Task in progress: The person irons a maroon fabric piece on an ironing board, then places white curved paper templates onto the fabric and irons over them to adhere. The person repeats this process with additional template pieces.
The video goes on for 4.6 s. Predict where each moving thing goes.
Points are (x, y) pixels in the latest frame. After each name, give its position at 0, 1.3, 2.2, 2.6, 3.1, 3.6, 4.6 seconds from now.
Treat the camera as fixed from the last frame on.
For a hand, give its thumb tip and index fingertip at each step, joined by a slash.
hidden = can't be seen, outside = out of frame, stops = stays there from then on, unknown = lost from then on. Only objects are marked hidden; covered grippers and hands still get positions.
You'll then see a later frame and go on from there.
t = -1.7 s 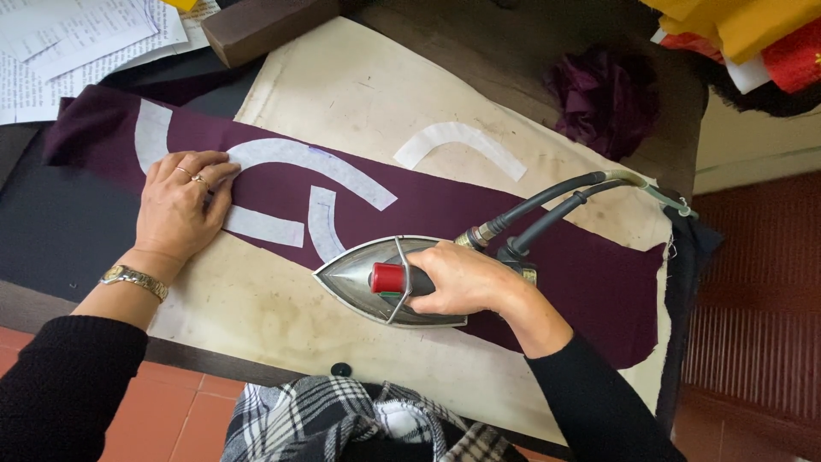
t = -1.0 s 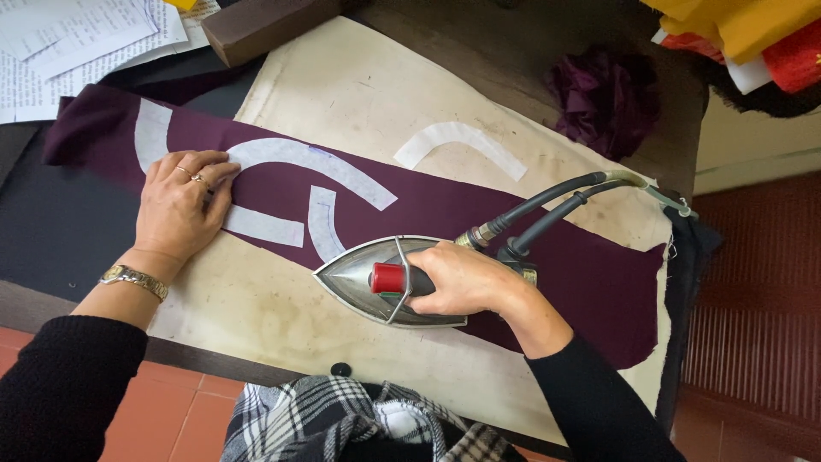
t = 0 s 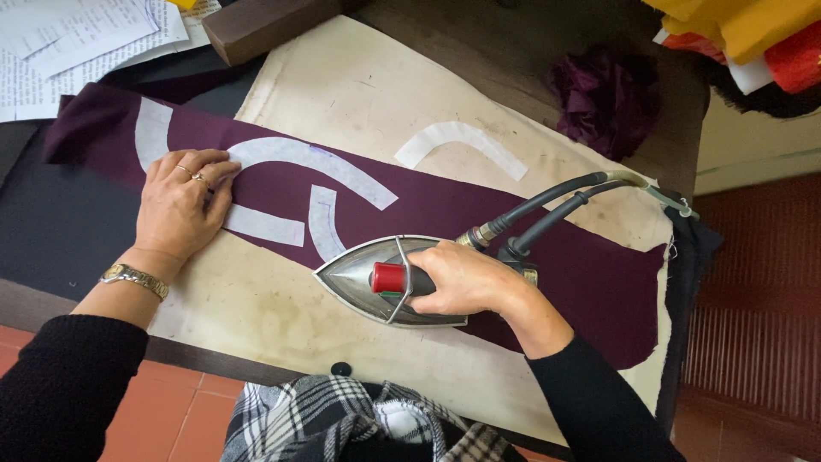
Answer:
left hand: (227, 178)/(236, 167) (229, 177)/(237, 167) (229, 178)/(235, 167) (227, 179)/(237, 168) (234, 186)/(239, 176) (298, 240)/(311, 222) (249, 232)/(261, 208)

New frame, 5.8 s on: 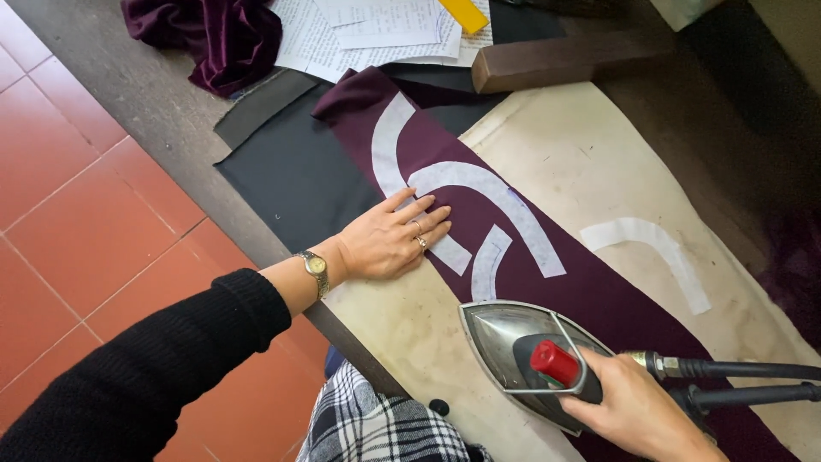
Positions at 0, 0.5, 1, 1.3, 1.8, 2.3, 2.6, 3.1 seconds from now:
steam iron with red knob: (554, 372) (556, 372) (557, 373) (554, 371) (548, 367) (630, 445) (667, 457) (535, 285)
left hand: (428, 256)/(448, 225) (428, 258)/(450, 226) (429, 256)/(451, 226) (426, 258)/(449, 225) (425, 249)/(449, 227) (401, 209)/(424, 187) (389, 173)/(397, 150) (387, 168)/(393, 149)
right hand: (563, 399)/(562, 383) (567, 404)/(561, 389) (568, 402)/(562, 388) (566, 403)/(560, 387) (553, 393)/(571, 393) outside/(640, 461) (668, 449)/(679, 454) (530, 258)/(556, 274)

